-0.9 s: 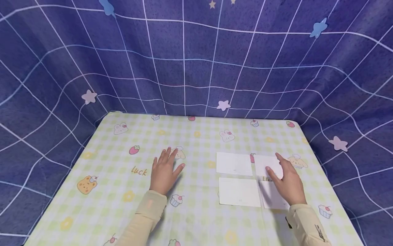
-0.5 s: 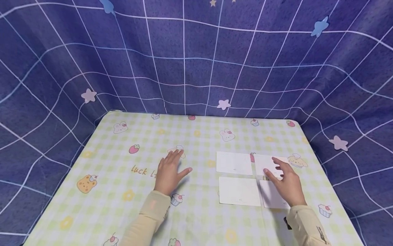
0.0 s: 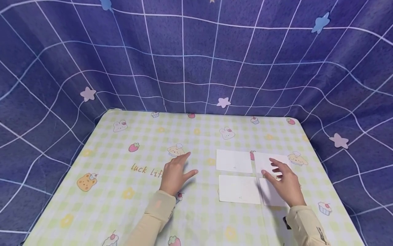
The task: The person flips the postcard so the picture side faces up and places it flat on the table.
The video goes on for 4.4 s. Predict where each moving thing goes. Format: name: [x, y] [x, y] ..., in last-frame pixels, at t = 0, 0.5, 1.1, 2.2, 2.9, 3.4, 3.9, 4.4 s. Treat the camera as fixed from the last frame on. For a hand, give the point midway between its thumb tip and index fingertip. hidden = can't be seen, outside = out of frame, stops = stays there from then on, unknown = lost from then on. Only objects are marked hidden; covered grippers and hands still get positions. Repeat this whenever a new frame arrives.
left hand: [190, 162] [194, 165] [199, 167] [208, 173] [214, 179] [218, 184] [219, 187] [218, 188]
right hand: [262, 164] [260, 168] [258, 169] [254, 177] [251, 182] stops

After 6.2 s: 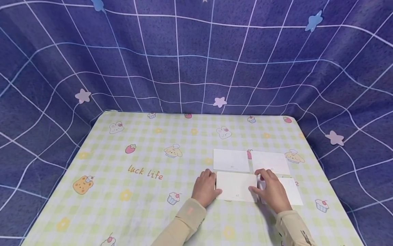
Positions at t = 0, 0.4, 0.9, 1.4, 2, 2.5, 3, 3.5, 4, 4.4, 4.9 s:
postcard with white back and blue lettered front: [236, 187] [237, 187] [237, 187] [238, 187] [237, 186] [234, 183] [230, 179] [226, 178] [221, 177] [219, 178] [218, 178]
left hand: [214, 185] [215, 186] [215, 186] [215, 187] [214, 190] [210, 185] [206, 182] [203, 181] [198, 180] [195, 181] [195, 181]
right hand: [249, 181] [250, 180] [249, 190] [250, 194] [250, 192] [247, 188] [244, 184] [240, 183] [235, 183] [233, 182] [232, 179]

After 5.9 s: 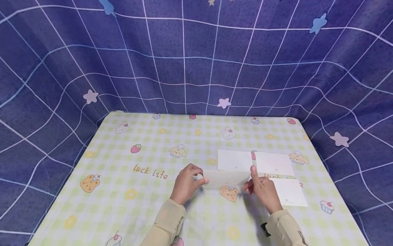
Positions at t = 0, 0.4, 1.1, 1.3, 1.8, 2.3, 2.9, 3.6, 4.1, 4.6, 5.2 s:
postcard with white back and blue lettered front: [225, 178] [225, 176] [224, 180] [224, 180] [224, 178] [224, 177] [222, 176] [215, 176] [208, 176] [199, 179] [188, 180]
left hand: [202, 180] [201, 177] [199, 177] [199, 177] [197, 176] [202, 177] [199, 178] [192, 177] [186, 178] [177, 179] [167, 181]
right hand: [245, 179] [240, 177] [237, 183] [237, 185] [237, 182] [237, 181] [235, 182] [228, 184] [222, 185] [215, 188] [204, 188]

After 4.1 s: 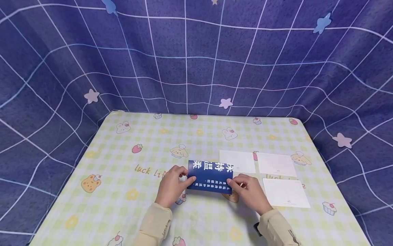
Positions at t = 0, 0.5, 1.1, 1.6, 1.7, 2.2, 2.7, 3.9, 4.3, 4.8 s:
postcard with white back and blue lettered front: [210, 177] [201, 179] [190, 180] [185, 181] [184, 181] [179, 181] [174, 181] [171, 184] [170, 185] [169, 187]
left hand: [188, 179] [179, 180] [169, 181] [163, 183] [162, 183] [157, 183] [153, 183] [149, 186] [149, 187] [148, 189]
right hand: [224, 185] [217, 189] [206, 189] [200, 190] [199, 189] [196, 190] [189, 189] [184, 191] stops

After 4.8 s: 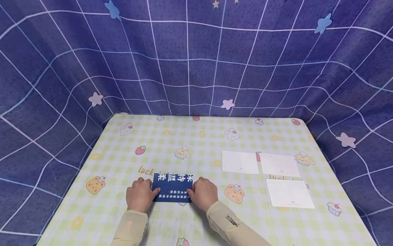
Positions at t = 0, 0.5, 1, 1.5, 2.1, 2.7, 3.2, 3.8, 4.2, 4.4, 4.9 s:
left hand: [151, 190] [151, 190] [152, 190] [154, 190] [158, 186] [166, 184] [172, 182] [183, 179] [191, 179] [196, 179] [202, 178]
right hand: [187, 194] [187, 192] [187, 193] [186, 193] [187, 189] [191, 186] [198, 183] [209, 181] [217, 181] [218, 181] [221, 181]

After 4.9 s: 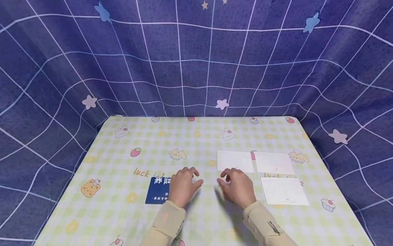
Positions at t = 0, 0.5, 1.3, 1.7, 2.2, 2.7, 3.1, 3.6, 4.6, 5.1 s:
left hand: [196, 178] [201, 179] [209, 182] [215, 185] [220, 188] [228, 190] [233, 189] [238, 190] [246, 193] [250, 192]
right hand: [216, 180] [219, 180] [228, 180] [233, 180] [238, 180] [245, 182] [252, 180] [260, 180] [276, 184] [285, 184]

